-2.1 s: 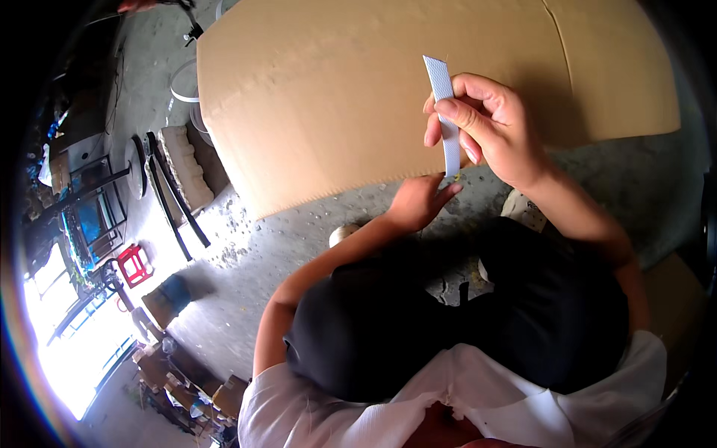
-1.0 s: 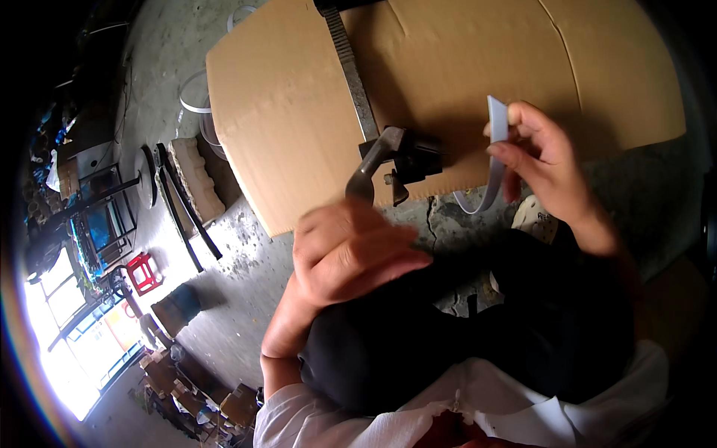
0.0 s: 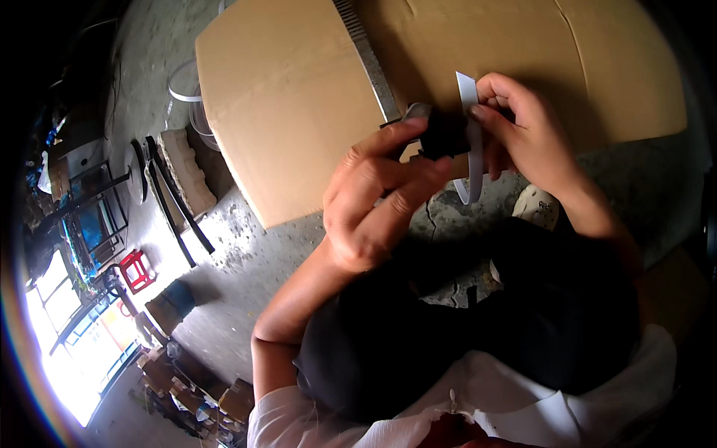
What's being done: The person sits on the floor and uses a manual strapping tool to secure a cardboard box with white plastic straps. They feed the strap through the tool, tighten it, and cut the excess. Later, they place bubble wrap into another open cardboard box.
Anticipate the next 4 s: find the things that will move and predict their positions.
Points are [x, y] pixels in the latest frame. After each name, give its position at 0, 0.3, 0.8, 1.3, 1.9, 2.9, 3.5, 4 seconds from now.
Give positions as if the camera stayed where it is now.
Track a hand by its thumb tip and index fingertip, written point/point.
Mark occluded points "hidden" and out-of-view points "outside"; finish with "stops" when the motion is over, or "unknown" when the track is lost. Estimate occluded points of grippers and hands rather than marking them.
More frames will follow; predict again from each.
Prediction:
white plastic strap: [473, 134] [449, 88] [433, 71] stops
metal strap tensioner: [409, 123] [405, 128] [403, 123] [412, 125] [394, 115] [363, 65] stops
left hand: [433, 178]/[440, 164] [436, 207]/[448, 208] [426, 185]/[432, 171] [433, 203]/[447, 199] [469, 216]/[479, 156] [601, 131]/[611, 94] [616, 134]/[618, 82] [615, 127]/[617, 85]
right hand: [477, 109]/[481, 114] [457, 98]/[461, 104] [429, 50]/[430, 51] [426, 50]/[429, 50] [442, 28]/[471, 18] outside outside outside

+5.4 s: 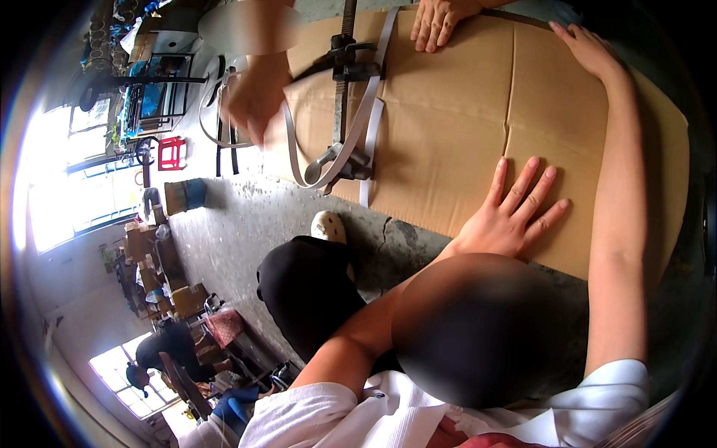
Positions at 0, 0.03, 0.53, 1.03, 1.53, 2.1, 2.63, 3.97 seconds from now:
right hand: [553, 26]/[572, 37] [553, 26]/[572, 37] [550, 26]/[569, 28] [552, 24]/[568, 25] [557, 25]/[573, 28] [551, 22]/[567, 26] [531, 15]/[544, 16] [570, 197]/[566, 200]

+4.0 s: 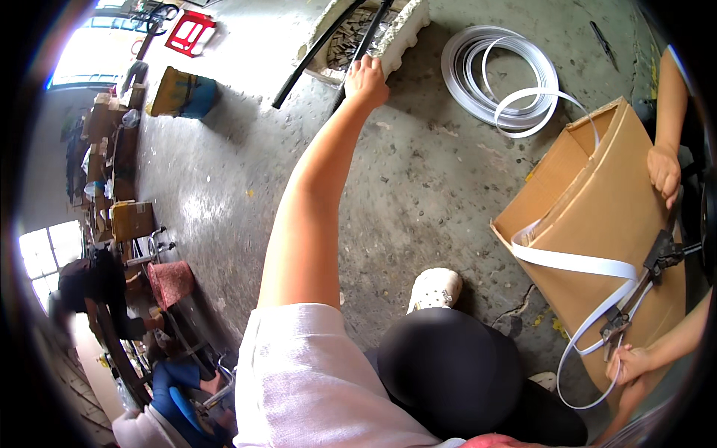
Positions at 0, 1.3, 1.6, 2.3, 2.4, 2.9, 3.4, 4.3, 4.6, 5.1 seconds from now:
white plastic strap: [639, 302] [639, 302] [639, 302] [639, 302] [639, 302] [639, 302] [639, 302] [640, 301] [642, 309] [648, 319]
small metal seal clip: hidden hidden hidden hidden hidden hidden [637, 325] [629, 344] [626, 346] [632, 339]
left hand: [380, 80]/[377, 62] [366, 119]/[371, 112] [366, 115]/[364, 111] [356, 105]/[356, 112] [362, 102]/[365, 112] [330, 97]/[328, 95] [637, 327]/[661, 314] [629, 301]/[648, 275] [638, 305]/[646, 282] [650, 305]/[652, 285]
right hand: [623, 359]/[621, 360] [637, 325]/[631, 323] [627, 353]/[631, 348] [628, 357]/[633, 351] [631, 367]/[635, 361] [632, 365]/[636, 361] [610, 367]/[624, 361] [625, 345]/[632, 352] [621, 346]/[632, 355] [628, 342]/[636, 349]

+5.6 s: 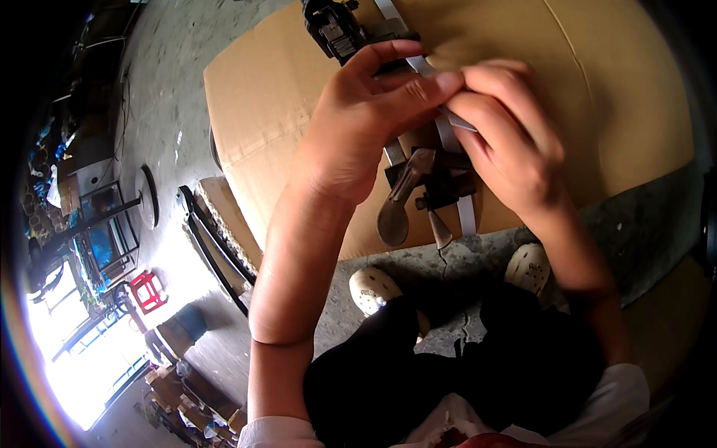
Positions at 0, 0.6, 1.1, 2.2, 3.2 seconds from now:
white plastic strap: [439, 106] [437, 91] [461, 112] [448, 114] [429, 120]
small metal seal clip: [457, 94] [421, 45] [422, 42] [426, 61] [419, 92]
left hand: [430, 75]/[418, 48] [418, 46]/[383, 26] [416, 43]/[370, 44] [427, 69]/[384, 53] [311, 72]/[307, 69]
right hand: [458, 107]/[462, 100] [457, 103]/[456, 117] [475, 102]/[477, 133] [445, 101]/[453, 127] [436, 122]/[429, 80]

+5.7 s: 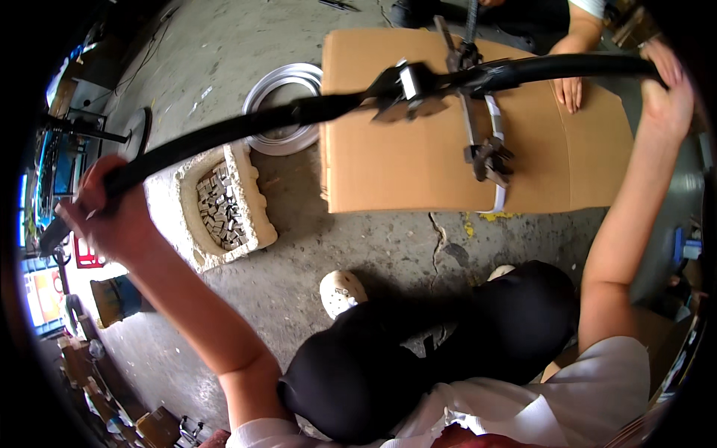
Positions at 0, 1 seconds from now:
long-handled black crimping pliers: [409, 90] [531, 112]
left hand: [63, 204]/[87, 215] [204, 86]/[236, 100]

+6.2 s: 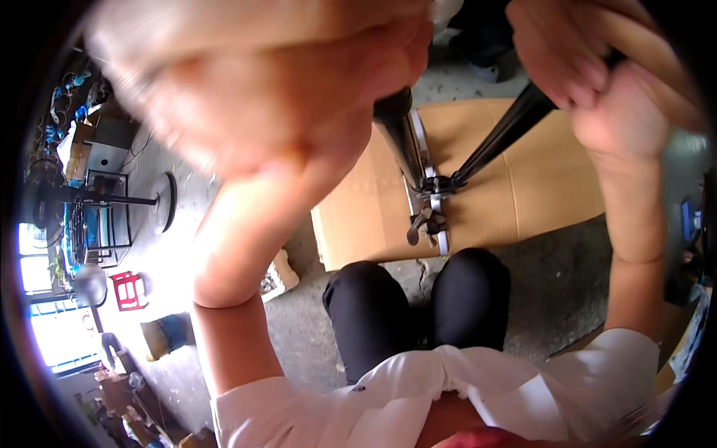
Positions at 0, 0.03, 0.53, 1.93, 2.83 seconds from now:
long-handled black crimping pliers: [437, 179] [434, 189] [432, 315] [464, 244] [201, 273]
right hand: outside/[609, 42] outside/[618, 36] [652, 62]/[638, 150] [545, 264]/[558, 268] [261, 249]/[268, 245]

